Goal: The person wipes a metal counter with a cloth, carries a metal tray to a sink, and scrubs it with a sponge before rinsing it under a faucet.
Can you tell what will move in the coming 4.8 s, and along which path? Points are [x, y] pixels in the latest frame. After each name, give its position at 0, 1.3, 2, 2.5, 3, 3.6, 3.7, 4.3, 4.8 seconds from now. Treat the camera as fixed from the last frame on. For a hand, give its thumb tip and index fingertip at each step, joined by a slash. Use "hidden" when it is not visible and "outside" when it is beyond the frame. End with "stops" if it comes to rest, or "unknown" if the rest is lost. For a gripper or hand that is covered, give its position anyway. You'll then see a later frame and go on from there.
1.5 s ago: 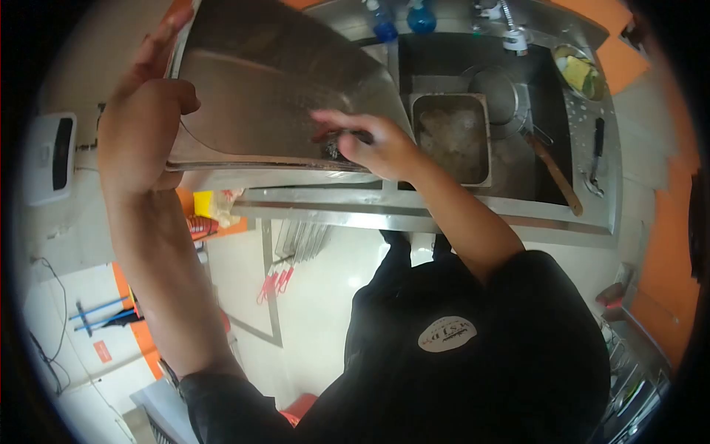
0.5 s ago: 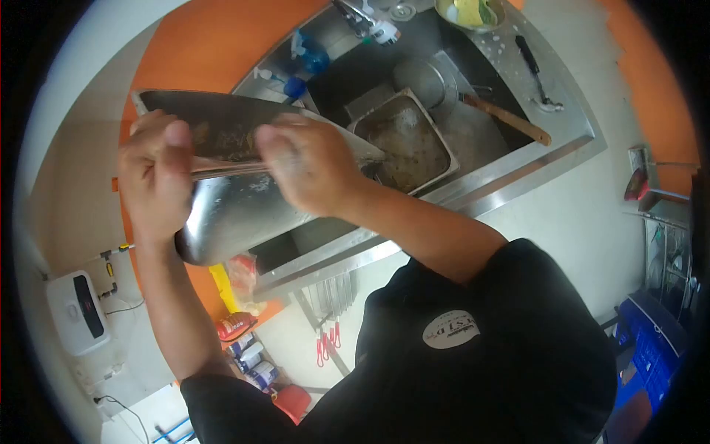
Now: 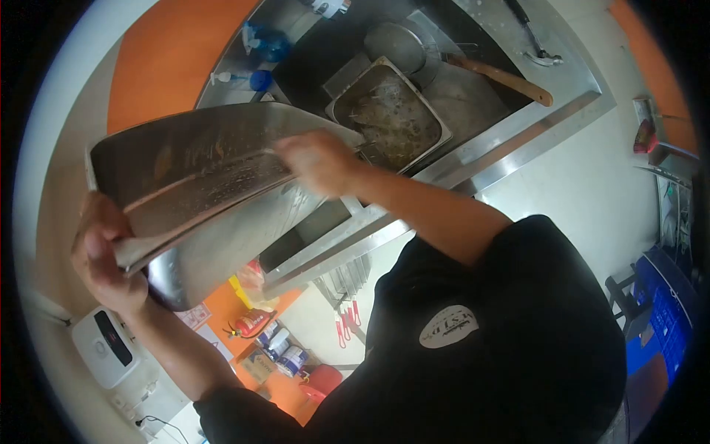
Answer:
large stainless steel tray: [216, 194] [175, 257] [173, 242] [197, 231] [221, 235] [231, 275] [240, 268] [292, 234] [282, 244]
steel wool scrubber: hidden [91, 226] hidden hidden hidden [343, 150] [334, 125] [325, 131] [290, 247]
left hand: [90, 241]/[122, 237] [136, 282]/[116, 235] [133, 286]/[105, 239] [146, 306]/[118, 264] [156, 314]/[126, 283] [197, 346]/[169, 322] [208, 340]/[181, 316] [279, 292]/[258, 277] [274, 280]/[265, 270]
right hand: [293, 150]/[289, 157] [90, 219]/[88, 216] [215, 92]/[214, 85] [273, 94]/[271, 92] [267, 118]/[272, 102] [336, 157]/[342, 144] [335, 136]/[338, 119] [326, 132]/[318, 122] [297, 251]/[286, 242]

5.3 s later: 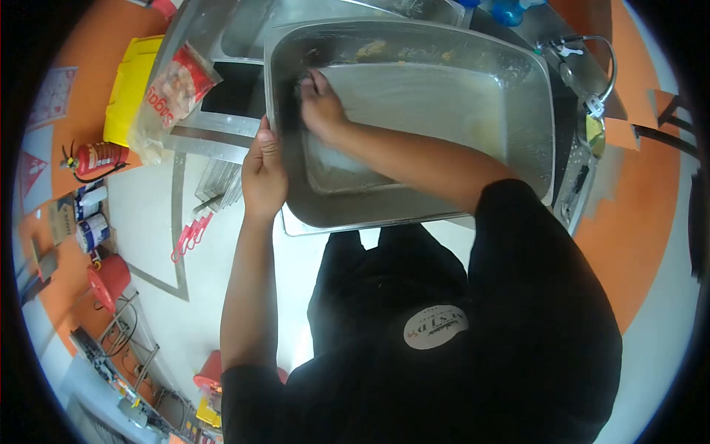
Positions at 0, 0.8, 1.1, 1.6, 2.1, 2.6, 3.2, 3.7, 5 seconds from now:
large stainless steel tray: [408, 122] [415, 106] [428, 108] [438, 108] [426, 112] [433, 101] [456, 109] [464, 100] [461, 93]
steel wool scrubber: [304, 87] [277, 144] [290, 122] [295, 85] [466, 55] [299, 79] [308, 128] [391, 163] [432, 170]
yellow sponge: [595, 131] [595, 131] [595, 131] [595, 131] [595, 131] [595, 131] [595, 131] [595, 131] [608, 107]
left hand: [269, 127]/[270, 114] [259, 146]/[274, 132] [267, 144]/[290, 129] [317, 144]/[309, 127] [321, 154]/[310, 131] [324, 156]/[305, 128] [377, 205]/[341, 178] [354, 105]/[333, 99] [362, 124]/[346, 103]
right hand: [300, 93]/[300, 78] [295, 137]/[291, 127] [300, 123]/[305, 100] [304, 102]/[297, 83] [454, 62]/[461, 42] [297, 84]/[293, 69] [298, 156]/[321, 112] [423, 181]/[425, 143] [615, 117]/[615, 101]

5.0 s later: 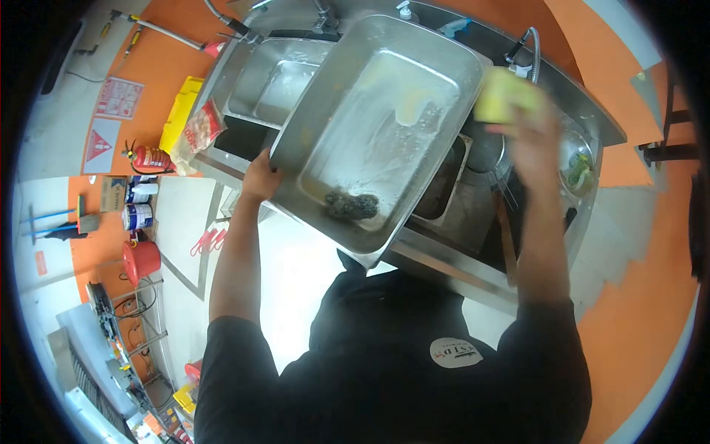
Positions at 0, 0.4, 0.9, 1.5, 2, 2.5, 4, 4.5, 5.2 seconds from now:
large stainless steel tray: [377, 135] [366, 136] [371, 133] [377, 136] [359, 135] [363, 131] [368, 132] [359, 130] [350, 145]
steel wool scrubber: [351, 205] [351, 205] [351, 205] [351, 205] [305, 185] [319, 138] [321, 193] [341, 151] [373, 124]
yellow sponge: [505, 98] [327, 98] [314, 146] [563, 156] stops
left hand: [279, 164]/[273, 149] [280, 166]/[278, 144] [279, 170]/[276, 147] [277, 168]/[274, 149] [279, 175]/[288, 149] [283, 180]/[286, 150] [283, 176]/[287, 152] [283, 175]/[289, 155] [286, 168]/[290, 154]
right hand: [507, 103]/[508, 84] [306, 117]/[314, 110] [313, 145]/[311, 134] [539, 145]/[544, 141] [301, 191]/[303, 179] [323, 120]/[330, 111] [320, 183]/[323, 172] [337, 147]/[339, 148] [362, 147]/[354, 135]

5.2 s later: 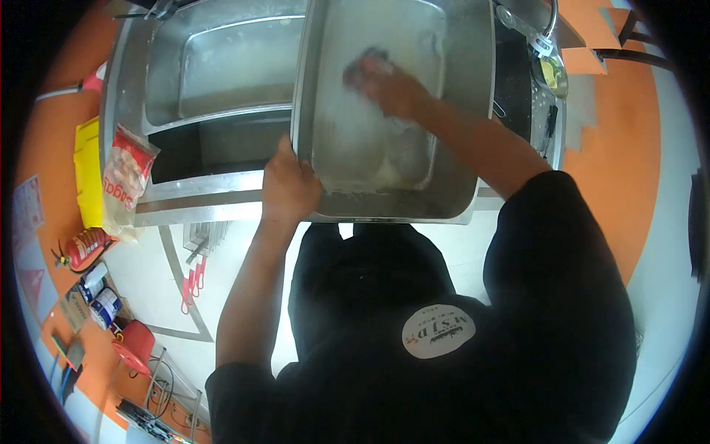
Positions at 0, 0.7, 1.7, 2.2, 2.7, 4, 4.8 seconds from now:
large stainless steel tray: [388, 100] [390, 84] [385, 72] [376, 77] [367, 90] [404, 94] [406, 93]
steel wool scrubber: [366, 67] [348, 33] outside outside [313, 32] outside outside
left hand: [302, 160]/[297, 138] [302, 160]/[292, 124] [307, 169]/[299, 143] [305, 170]/[295, 141] [309, 163]/[299, 148] [324, 205]/[313, 197] [326, 205]/[316, 193]
right hand: [367, 98]/[349, 86] [334, 57]/[329, 37] outside outside [308, 45]/[303, 36] outside outside

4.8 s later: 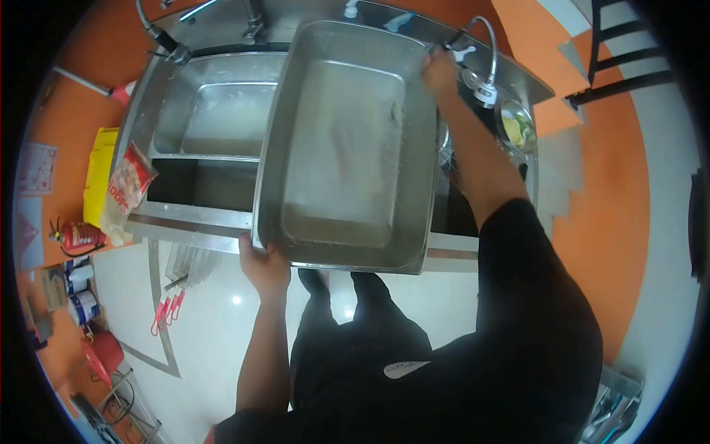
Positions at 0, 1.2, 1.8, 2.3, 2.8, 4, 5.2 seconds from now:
large stainless steel tray: [346, 150] [341, 152] [263, 168] [288, 151] [279, 155] [320, 101] [333, 41]
steel wool scrubber: [433, 55] [414, 156] [387, 106] [251, 162] [266, 140] [302, 85] [550, 2]
left hand: [269, 241]/[262, 229] [269, 245]/[255, 266] [137, 273]/[157, 256] [166, 175]/[174, 198] [183, 164]/[188, 190] [189, 159]/[194, 176] [204, 94]/[237, 105]
right hand: [426, 53]/[433, 53] [404, 157]/[413, 133] [369, 114]/[390, 68] [250, 173]/[263, 130] [246, 142]/[262, 109] [304, 94]/[306, 66] outside

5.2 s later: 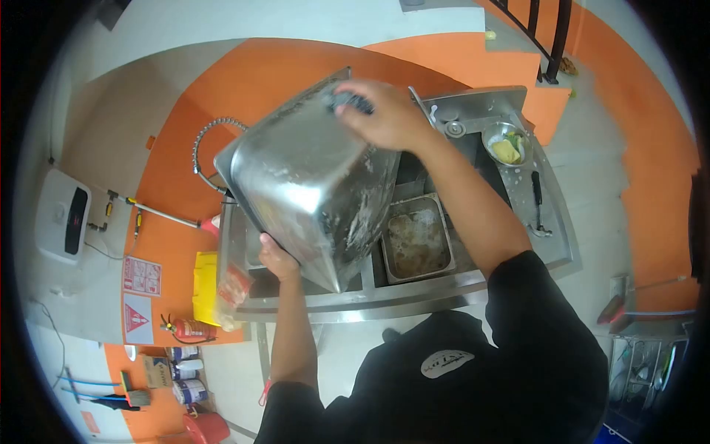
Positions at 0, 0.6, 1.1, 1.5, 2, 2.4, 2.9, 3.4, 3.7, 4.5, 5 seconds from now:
large stainless steel tray: [311, 183] [277, 214] [271, 212] [272, 195] [263, 218] [310, 242] [333, 261] [338, 257] [342, 254] [361, 246] [361, 245]
steel wool scrubber: [351, 103] [247, 187] [254, 169] [332, 178] [324, 188] [362, 202] [495, 144] [505, 137] [444, 152] [310, 234] [299, 266]
left hand: [259, 232]/[281, 231] [212, 237]/[236, 233] [199, 221]/[223, 226] [190, 223]/[214, 222] [175, 271]/[188, 250] [246, 305]/[252, 289] [282, 320]/[288, 309] [289, 311]/[295, 304] [291, 318]/[294, 316] [299, 286]/[296, 280] [302, 289]/[289, 276]
right hand: [340, 107]/[342, 87] [240, 203]/[239, 173] [251, 173]/[248, 152] [317, 195]/[329, 174] [319, 191]/[331, 174] [366, 205]/[368, 188] [493, 142]/[496, 134] [501, 139]/[503, 129] [433, 157]/[439, 143] [307, 248]/[310, 233] [308, 265]/[306, 248]

